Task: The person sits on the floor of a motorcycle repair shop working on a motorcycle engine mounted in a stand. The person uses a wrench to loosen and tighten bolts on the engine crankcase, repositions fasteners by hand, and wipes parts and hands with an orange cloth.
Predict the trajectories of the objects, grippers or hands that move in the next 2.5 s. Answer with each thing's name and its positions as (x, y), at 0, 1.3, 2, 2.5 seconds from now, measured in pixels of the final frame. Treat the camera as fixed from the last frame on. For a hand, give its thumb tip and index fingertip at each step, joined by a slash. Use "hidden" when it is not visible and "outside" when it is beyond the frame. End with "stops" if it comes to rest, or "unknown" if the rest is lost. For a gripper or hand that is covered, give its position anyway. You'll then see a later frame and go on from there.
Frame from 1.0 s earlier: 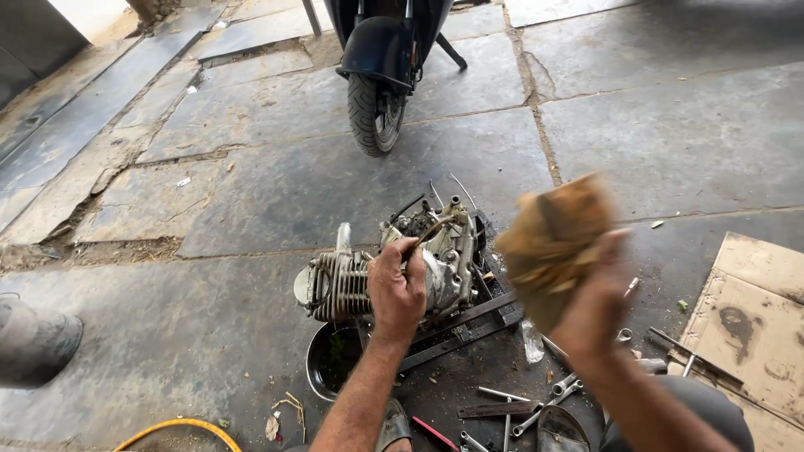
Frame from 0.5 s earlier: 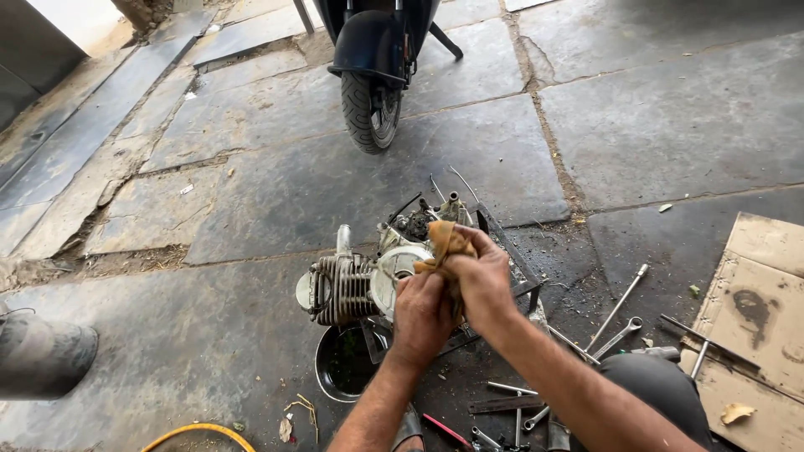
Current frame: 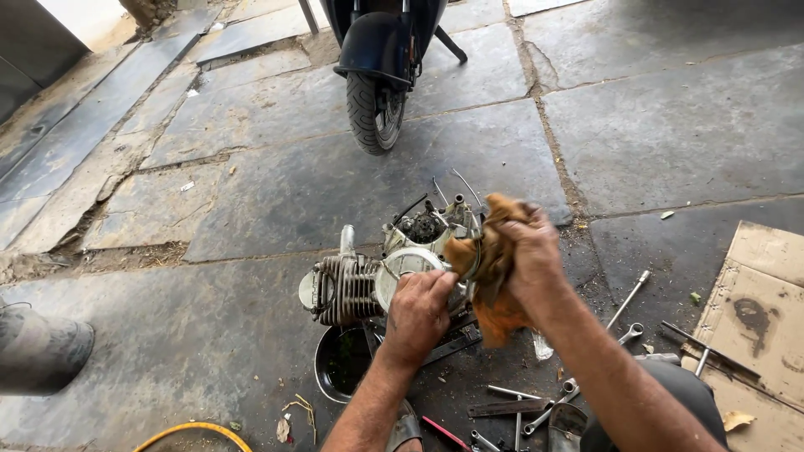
orange cloth: (492, 266) (493, 317) (531, 263) (489, 343)
small bent metal engine part: (470, 269) (467, 280) (445, 288) hidden
left hand: (445, 286)/(453, 274) (464, 298)/(466, 276) (443, 294)/(455, 283) (466, 311)/(477, 304)
right hand: (503, 216)/(509, 201) (497, 302)/(491, 291) (530, 264)/(525, 247) (477, 303)/(471, 304)

